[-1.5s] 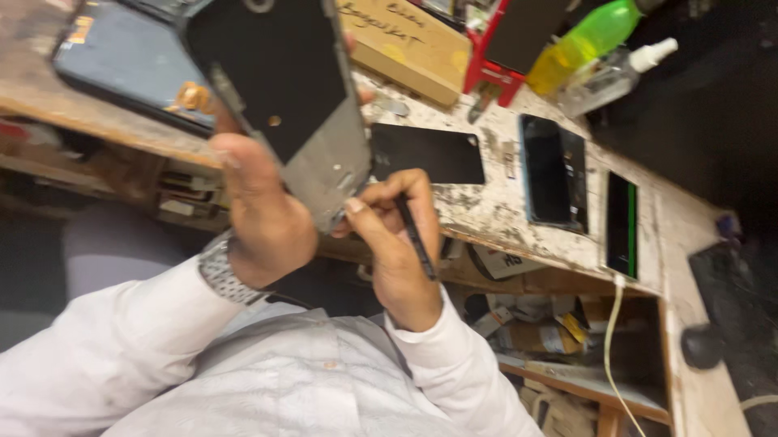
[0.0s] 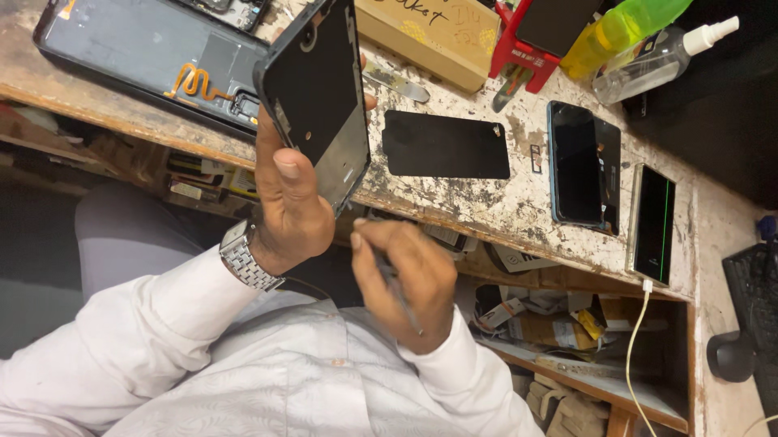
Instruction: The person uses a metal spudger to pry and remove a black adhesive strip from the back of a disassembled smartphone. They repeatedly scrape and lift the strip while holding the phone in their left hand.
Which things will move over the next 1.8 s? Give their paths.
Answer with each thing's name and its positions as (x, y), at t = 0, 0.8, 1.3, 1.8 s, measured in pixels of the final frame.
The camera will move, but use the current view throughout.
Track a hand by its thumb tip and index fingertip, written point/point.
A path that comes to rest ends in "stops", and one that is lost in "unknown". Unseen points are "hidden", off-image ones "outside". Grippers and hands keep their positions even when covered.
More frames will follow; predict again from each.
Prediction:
thin dark metal spudger: (394, 285) (382, 286) (392, 272) (397, 258)
right hand: (358, 234)/(365, 227) (353, 234)/(358, 226) (358, 228)/(364, 221) (367, 211)/(373, 204)

